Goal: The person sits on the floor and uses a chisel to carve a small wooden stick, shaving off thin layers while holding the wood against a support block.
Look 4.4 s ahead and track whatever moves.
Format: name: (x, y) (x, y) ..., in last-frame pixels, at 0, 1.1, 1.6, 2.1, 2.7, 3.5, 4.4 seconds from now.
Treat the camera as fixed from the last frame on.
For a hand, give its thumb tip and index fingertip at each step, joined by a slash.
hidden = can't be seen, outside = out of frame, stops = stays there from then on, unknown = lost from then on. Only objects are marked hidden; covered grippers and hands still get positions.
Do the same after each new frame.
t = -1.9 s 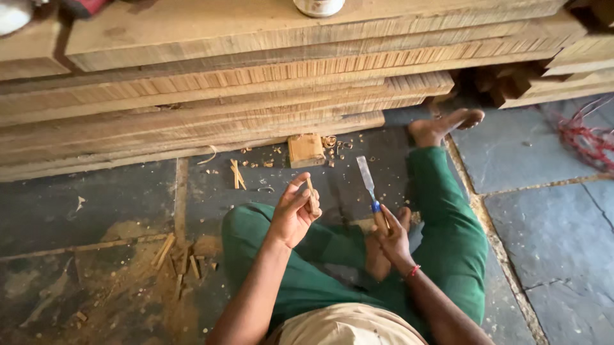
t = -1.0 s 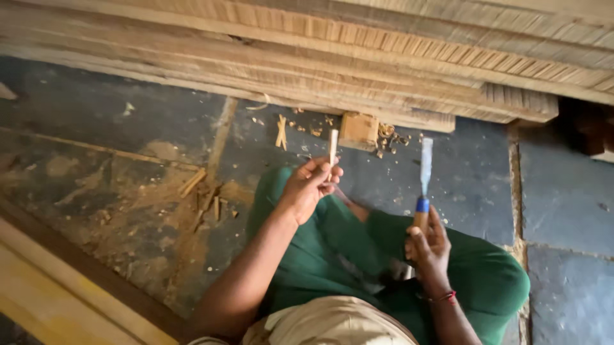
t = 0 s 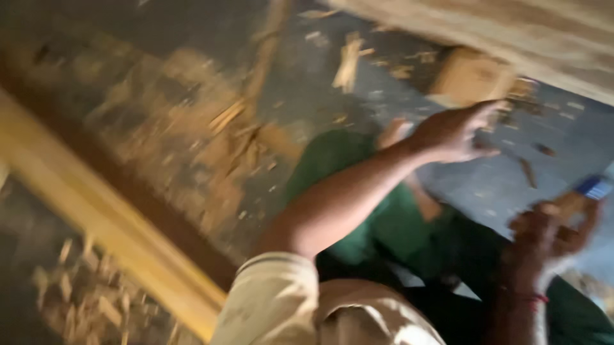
chisel with blue collar and wooden handle: (595, 187) (460, 142) (487, 138) (506, 166) (491, 204) (465, 167) (440, 204)
thin pale wooden stick: (228, 117) hidden (219, 82) (379, 127) outside (486, 79) (479, 100)
left hand: (501, 154)/(505, 99) (231, 119)/(218, 123) (232, 92)/(222, 88) (377, 110)/(381, 70) (328, 266)/(331, 220) (452, 98)/(445, 99) (465, 123)/(448, 119)
right hand: (544, 217)/(569, 207) (447, 175)/(465, 156) (456, 160)/(483, 146) (476, 183)/(498, 171) (464, 238)/(505, 215) (442, 203)/(473, 184) (426, 237)/(448, 220)

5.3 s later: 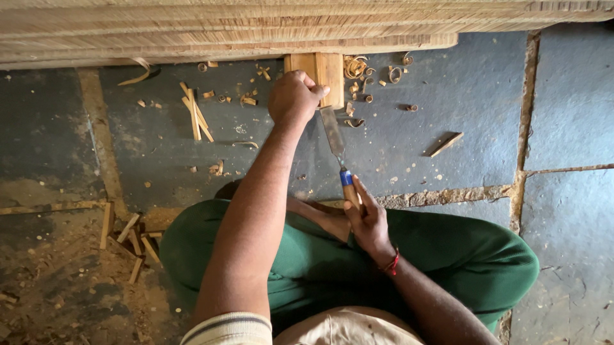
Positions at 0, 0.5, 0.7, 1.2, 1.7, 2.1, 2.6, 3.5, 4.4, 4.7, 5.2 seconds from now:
chisel with blue collar and wooden handle: (343, 170) (341, 166) (338, 164) (337, 159) (332, 108) (339, 161) (334, 157) (345, 143) (328, 135) (324, 119) (347, 129)
thin pale wooden stick: (318, 79) (324, 59) stops
left hand: (325, 89)/(310, 92) (342, 113)/(325, 110) (349, 158)/(339, 129) (343, 156)/(336, 122) (337, 112)/(331, 79) (342, 163)/(336, 130) (338, 158)/(334, 124) (353, 140)/(345, 98) (336, 135)/(332, 99) (335, 117)/(333, 86) (358, 120)/(352, 79)
right hand: (345, 203)/(357, 178) (346, 199)/(355, 173) (344, 196)/(352, 169) (336, 184)/(346, 159) (330, 150)/(344, 124) (340, 190)/(349, 167) (332, 185)/(344, 161) (341, 167)/(353, 143) (325, 163)/(339, 138) (323, 148)/(336, 123) (340, 150)/(354, 126)

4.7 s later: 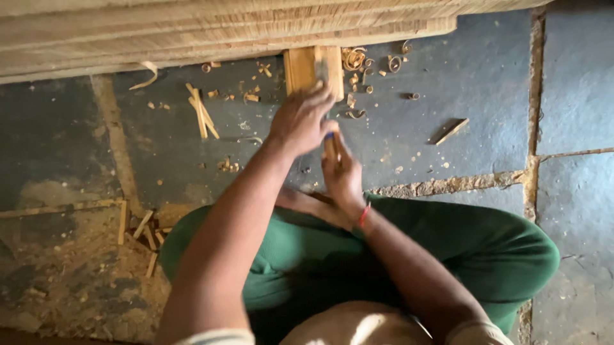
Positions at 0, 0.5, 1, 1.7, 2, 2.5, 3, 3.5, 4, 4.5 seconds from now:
chisel with blue collar and wooden handle: (327, 127) (350, 136) (336, 115) (338, 132) (335, 126) (333, 110) (343, 155) (340, 154) (330, 112) (374, 125)
thin pale wooden stick: (319, 67) (319, 67) (319, 67) (319, 67) (319, 67) (319, 67) (319, 67) (319, 67) (319, 67) (326, 53)
left hand: (338, 125)/(335, 95) (359, 127)/(351, 87) (346, 118)/(339, 83) (346, 135)/(336, 99) (344, 131)/(336, 95) (344, 110)/(338, 76) (352, 163)/(344, 121) (347, 157)/(340, 117) (338, 116)/(331, 76) (336, 85)/(320, 69)
right hand: (327, 156)/(340, 131) (344, 157)/(357, 134) (335, 150)/(346, 125) (339, 167)/(350, 141) (335, 162)/(346, 137) (333, 141)/(345, 116) (346, 190)/(353, 166) (342, 183)/(351, 158) (333, 143)/(344, 118) (369, 163)/(382, 140)

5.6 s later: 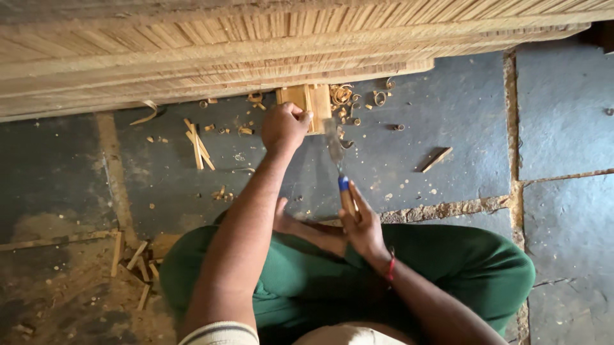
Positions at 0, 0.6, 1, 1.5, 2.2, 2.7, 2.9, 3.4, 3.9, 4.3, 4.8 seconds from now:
chisel with blue collar and wooden handle: (342, 176) (331, 189) (332, 189) (333, 189) (335, 189) (335, 189) (335, 188) (336, 188) (333, 188) (323, 178) (320, 139)
left hand: (311, 113)/(301, 119) (312, 116)/(303, 120) (312, 116)/(303, 121) (312, 117)/(303, 121) (313, 117)/(303, 122) (312, 117)/(303, 122) (313, 117)/(302, 121) (316, 114)/(306, 121) (337, 185)/(325, 155) (329, 177)/(321, 147) (333, 139)/(324, 108)
right hand: (340, 212)/(352, 184) (334, 225)/(344, 198) (335, 225)/(344, 196) (336, 225)/(346, 196) (338, 225)/(347, 196) (339, 224)/(348, 195) (339, 224)/(347, 196) (341, 222)/(349, 194) (333, 218)/(341, 189) (321, 210)/(332, 181) (320, 175)/(332, 148)

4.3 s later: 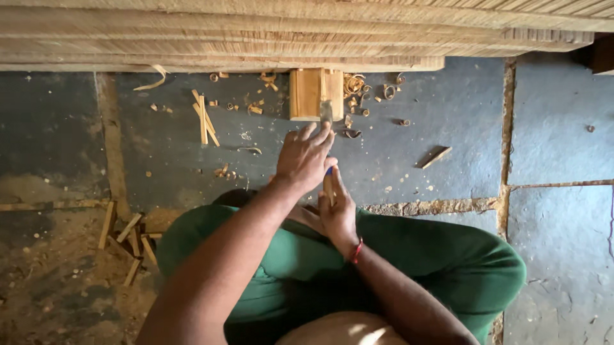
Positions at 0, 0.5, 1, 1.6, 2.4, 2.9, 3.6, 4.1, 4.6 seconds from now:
chisel with blue collar and wooden handle: (328, 163) (328, 123) (332, 160) (319, 129) (372, 151) (367, 148) (344, 152) (340, 170) (340, 168)
thin pale wooden stick: (322, 92) (322, 92) (322, 92) (324, 89) (327, 86) (292, 79) (323, 83) stops
left hand: (335, 163)/(330, 131) (342, 124)/(335, 91) (337, 164)/(332, 121) (327, 131)/(325, 89) (330, 105)/(324, 103) (282, 94)/(277, 91) (318, 91)/(313, 94) stops
right hand: (323, 195)/(336, 167) (325, 160)/(339, 134) (331, 190)/(343, 163) (321, 158)/(334, 129) (359, 180)/(378, 158) (356, 182)/(373, 157) (342, 188)/(354, 163) (346, 204)/(352, 178) (346, 203)/(353, 177)

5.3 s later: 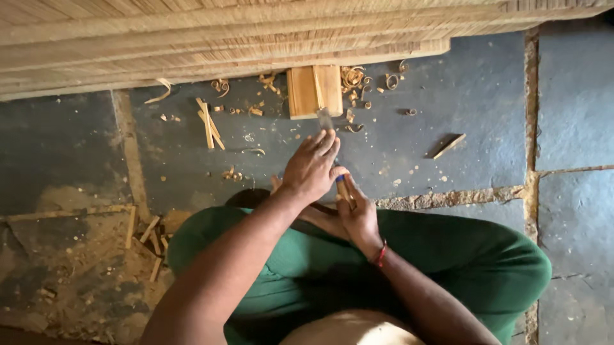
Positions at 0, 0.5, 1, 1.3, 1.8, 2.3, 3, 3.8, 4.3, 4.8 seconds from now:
chisel with blue collar and wooden handle: (338, 171) (344, 139) (340, 175) (337, 171) (327, 126) (343, 166) (329, 129) (338, 163) (332, 127) (402, 145)
thin pale wooden stick: (318, 89) (318, 89) (318, 89) (318, 89) (318, 89) (318, 89) (318, 89) (318, 89) (318, 89) (362, 96)
left hand: (348, 168)/(337, 134) (353, 140)/(343, 105) (347, 171)/(338, 138) (343, 169)/(334, 137) (339, 124)/(331, 92) (351, 167)/(340, 131) (338, 130)/(329, 100) (345, 157)/(334, 121) (339, 124)/(332, 89) (342, 108)/(336, 99)
right hand: (342, 195)/(349, 172) (343, 172)/(355, 146) (343, 199)/(351, 174) (339, 198)/(346, 173) (329, 153)/(339, 129) (348, 197)/(355, 171) (330, 162)/(339, 138) (341, 185)/(348, 160) (328, 155)/(340, 130) (390, 180)/(405, 158)

